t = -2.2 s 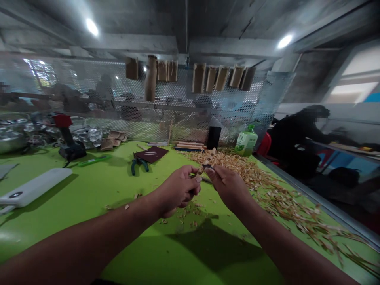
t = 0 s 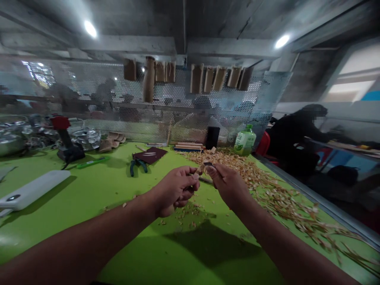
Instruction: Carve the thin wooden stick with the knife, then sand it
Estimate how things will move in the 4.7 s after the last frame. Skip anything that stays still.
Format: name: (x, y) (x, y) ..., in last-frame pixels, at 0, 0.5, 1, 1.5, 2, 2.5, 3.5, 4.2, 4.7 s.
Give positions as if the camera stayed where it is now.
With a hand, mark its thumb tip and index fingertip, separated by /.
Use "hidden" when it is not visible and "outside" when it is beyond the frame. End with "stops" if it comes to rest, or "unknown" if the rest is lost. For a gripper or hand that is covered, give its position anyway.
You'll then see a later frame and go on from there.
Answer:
thin carved wooden stick: (201, 167) (201, 166) (200, 167) (200, 165) (202, 155) (205, 159) (203, 158) (208, 163) (207, 159)
orange-handled utility knife: (211, 166) (211, 166) (209, 170) (219, 195) (210, 169) (207, 173) (210, 169) stops
right hand: (207, 168)/(215, 181) (208, 166)/(216, 181) (203, 169)/(212, 184) (203, 169)/(210, 185) (205, 172)/(204, 175) (208, 175)/(205, 176) (207, 171)/(212, 181) (203, 173)/(210, 185) (206, 172)/(214, 183)

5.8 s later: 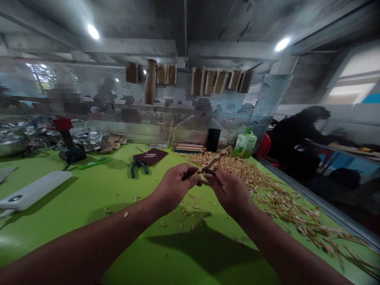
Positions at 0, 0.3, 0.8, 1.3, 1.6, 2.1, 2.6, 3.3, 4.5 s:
right hand: (207, 175)/(213, 184) (206, 175)/(214, 185) (204, 176)/(211, 187) (206, 177)/(202, 175) (207, 176)/(203, 172) (207, 175)/(204, 175) (206, 175)/(208, 181) (204, 177)/(205, 183) (209, 178)/(210, 180)

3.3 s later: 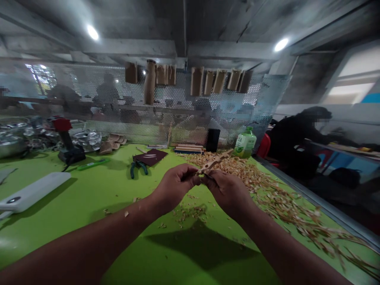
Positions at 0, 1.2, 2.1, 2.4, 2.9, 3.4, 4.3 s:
thin carved wooden stick: (211, 165) (208, 162) (202, 159) (203, 161) (202, 161) (204, 161) (209, 168)
orange-handled utility knife: (210, 178) (208, 176) (211, 174) (218, 169) (220, 165) (215, 171) (224, 172)
left hand: (203, 178)/(203, 177) (202, 178)/(204, 178) (196, 171)/(196, 177) (199, 174)/(197, 173) (196, 175)/(200, 178) (199, 175)/(200, 180) (204, 178)/(204, 184)
right hand: (203, 178)/(204, 184) (209, 178)/(209, 181) (205, 175)/(210, 182) (210, 170)/(215, 175) (214, 168)/(217, 173) (208, 172)/(209, 175) (214, 167)/(213, 170)

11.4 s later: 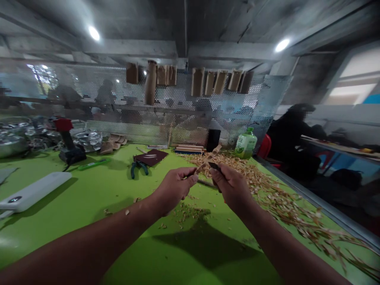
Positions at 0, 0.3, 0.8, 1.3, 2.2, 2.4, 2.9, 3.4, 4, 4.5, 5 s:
thin carved wooden stick: (203, 164) (205, 166) (204, 168) (204, 168) (205, 169) (203, 167) (206, 161) (208, 163) (210, 165) (210, 169) (210, 169)
orange-handled utility knife: (216, 168) (214, 168) (212, 170) (211, 172) (209, 175) (214, 175) (211, 176) (209, 176) (210, 177) stops
left hand: (201, 176)/(204, 174) (202, 177)/(206, 175) (204, 177)/(209, 179) (203, 178)/(208, 179) (202, 179)/(206, 181) (200, 176)/(203, 181) (202, 176)/(204, 168) (204, 177)/(206, 170) (202, 176)/(204, 182) (200, 178)/(203, 183) (201, 179)/(203, 185)
right hand: (211, 170)/(217, 182) (211, 171)/(217, 182) (208, 172)/(214, 184) (206, 173)/(213, 187) (202, 175)/(209, 188) (207, 171)/(213, 185) (206, 174)/(203, 174) (206, 176)/(202, 174) (207, 177)/(204, 179) (205, 178)/(206, 185) (206, 178)/(206, 184)

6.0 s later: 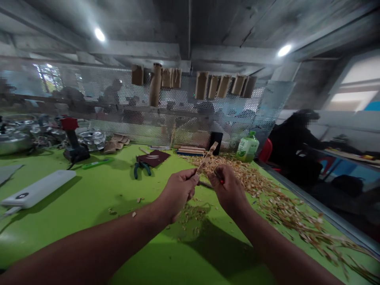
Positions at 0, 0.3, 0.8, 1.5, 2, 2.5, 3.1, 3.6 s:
thin carved wooden stick: (203, 162) (204, 163) (207, 168) (207, 170) (208, 170) (212, 170) (205, 168) (208, 161)
orange-handled utility knife: (218, 175) (217, 177) (215, 173) (212, 177) (212, 175) (216, 183) (215, 184) (218, 179)
left hand: (202, 177)/(205, 178) (202, 177)/(205, 177) (203, 179)/(204, 188) (205, 180)/(209, 187) (206, 181)/(209, 188) (205, 181)/(206, 190) (199, 177)/(199, 185) (204, 176)/(208, 172)
right hand: (211, 174)/(217, 178) (210, 178)/(216, 186) (211, 176)/(216, 186) (207, 177)/(213, 190) (208, 176)/(214, 189) (207, 178)/(213, 191) (206, 185)/(215, 194) (208, 177)/(206, 179)

